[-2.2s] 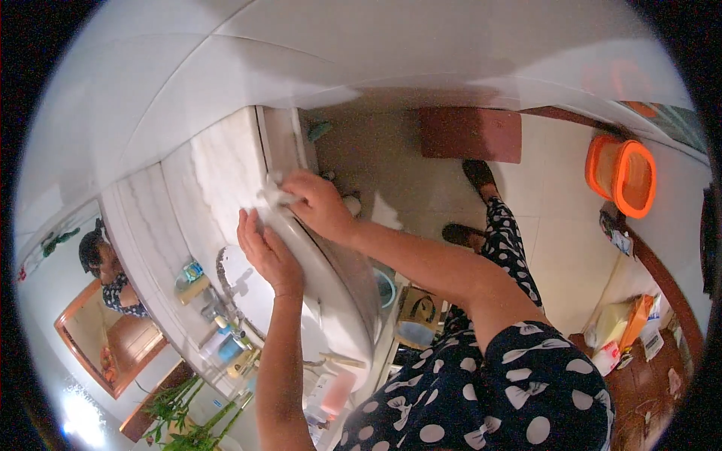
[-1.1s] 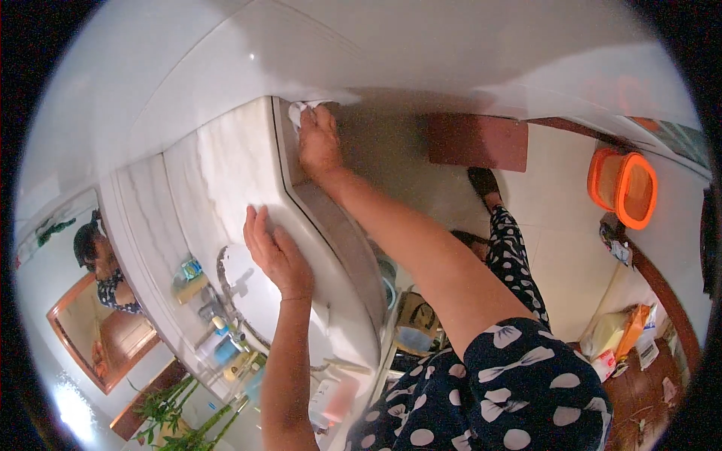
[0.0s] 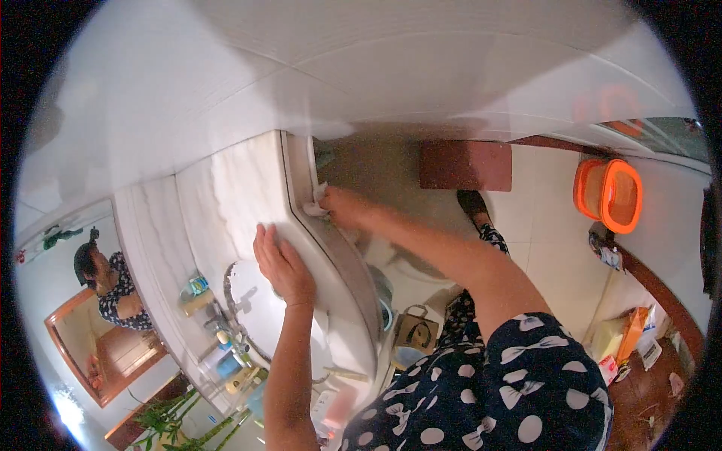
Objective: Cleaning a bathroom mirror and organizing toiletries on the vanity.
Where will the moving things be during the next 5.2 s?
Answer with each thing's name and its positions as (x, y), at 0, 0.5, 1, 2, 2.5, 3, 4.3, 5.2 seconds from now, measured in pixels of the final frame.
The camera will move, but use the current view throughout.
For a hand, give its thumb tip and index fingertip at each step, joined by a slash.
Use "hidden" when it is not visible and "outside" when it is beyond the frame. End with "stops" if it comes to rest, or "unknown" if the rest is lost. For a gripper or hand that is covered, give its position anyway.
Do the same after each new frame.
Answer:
crumpled white cloth: (317, 203) (309, 147) (314, 151) (323, 195) (305, 208) (302, 203) (316, 152) (309, 149)
right hand: (319, 202)/(319, 196) (310, 175)/(302, 159) (318, 159)/(316, 134) (316, 186)/(312, 183) (318, 216)/(311, 206) (300, 204)/(300, 198) (313, 150)/(317, 149) (309, 159)/(310, 154)

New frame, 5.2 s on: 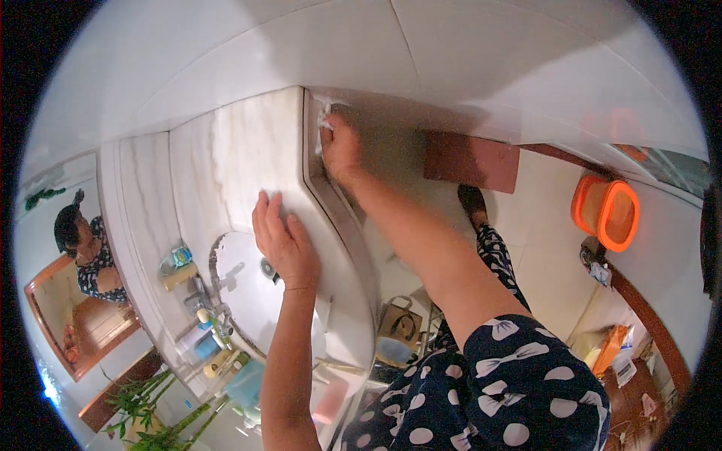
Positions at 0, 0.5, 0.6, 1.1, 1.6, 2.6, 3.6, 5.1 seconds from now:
crumpled white cloth: (325, 118) (339, 149) (330, 122) (358, 231) (357, 224) hidden (432, 364) (350, 323)
left hand: (290, 217)/(277, 196) (294, 218)/(279, 195) (292, 217)/(278, 194) (287, 222)/(273, 200) (284, 221)/(270, 201) (396, 320)/(375, 304) (436, 362)/(433, 349) (353, 312)/(354, 319)
right hand: (323, 128)/(325, 124) (341, 147)/(342, 139) (330, 131)/(334, 120) (362, 252)/(354, 238) (357, 243)/(354, 228) (403, 280)/(391, 277) (439, 358)/(426, 366) (306, 270)/(296, 288)

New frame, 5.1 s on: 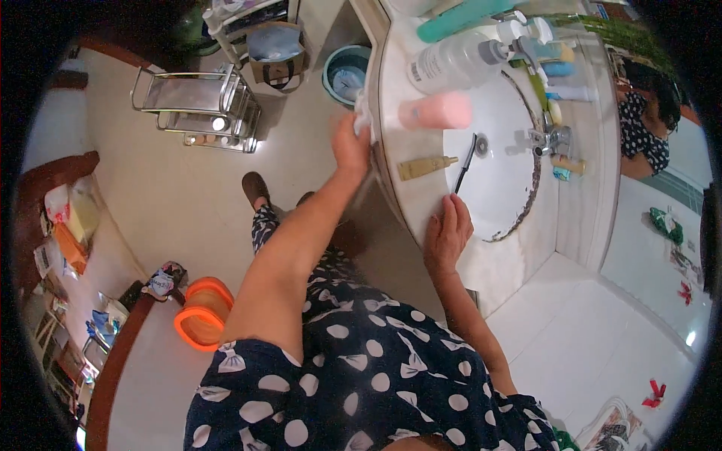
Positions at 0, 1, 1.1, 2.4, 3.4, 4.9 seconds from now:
crumpled white cloth: (362, 113) (383, 202) (384, 205) (372, 157) (367, 46) (380, 50)
left hand: (364, 132)/(358, 119) (391, 212)/(381, 199) (389, 210)/(381, 199) (384, 180)/(376, 163) (376, 67)/(376, 57) (376, 64)/(378, 48)

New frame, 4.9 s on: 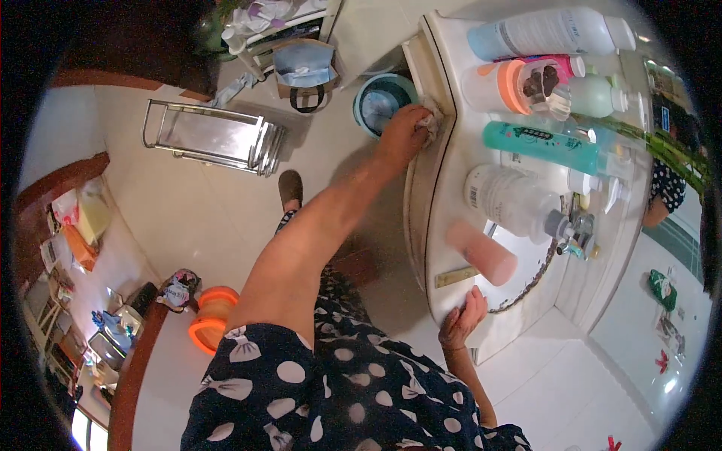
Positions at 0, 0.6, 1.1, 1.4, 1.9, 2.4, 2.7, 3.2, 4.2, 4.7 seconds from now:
crumpled white cloth: (430, 118) (410, 52) (436, 127) (417, 61) (431, 120) (384, 200) (381, 182) (488, 341) (549, 290) (549, 290)
left hand: (423, 134)/(428, 117) (411, 59)/(405, 50) (435, 135)/(441, 118) (423, 71)/(420, 57) (424, 136)/(429, 118) (377, 202)/(384, 189) (360, 194)/(366, 156) (479, 336)/(493, 317) (495, 349)/(495, 339) (296, 295)/(294, 287)
right hand: (457, 308)/(471, 292) (457, 308)/(470, 296) (457, 307)/(469, 293) (457, 308)/(470, 294) (458, 306)/(470, 292) (456, 302)/(469, 289) (454, 301)/(468, 289) (458, 305)/(473, 294) (527, 285)/(525, 280) (531, 318)/(535, 313)

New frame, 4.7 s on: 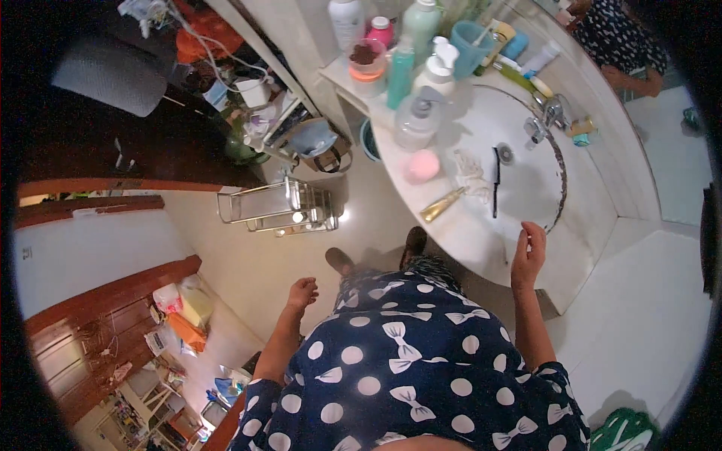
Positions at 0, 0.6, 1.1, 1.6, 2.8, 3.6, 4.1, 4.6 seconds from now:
left hand: (314, 283)/(315, 279) (268, 280)/(269, 275) (265, 282)/(266, 279) (233, 226)/(226, 220) (245, 224)/(244, 219) (239, 217)/(239, 211) (221, 223)/(222, 207) (210, 227)/(210, 204)
right hand: (522, 233)/(522, 224) (381, 217)/(376, 211) (329, 234)/(328, 231) (304, 210)/(313, 200) (302, 212)/(312, 201) (312, 208)/(315, 201) (328, 215)/(335, 203) (338, 240)/(349, 227)

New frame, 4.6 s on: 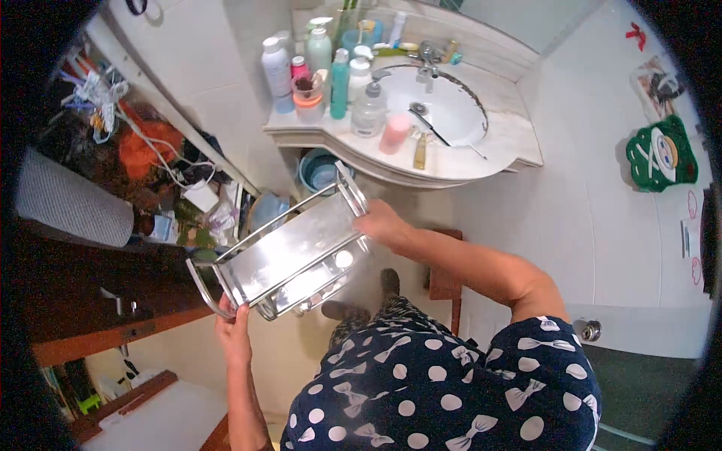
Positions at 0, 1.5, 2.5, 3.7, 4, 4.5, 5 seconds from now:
tiered steel rack with toiletries: (291, 250) (579, 112) (586, 145) (571, 126) (577, 132) (570, 127) (562, 137)

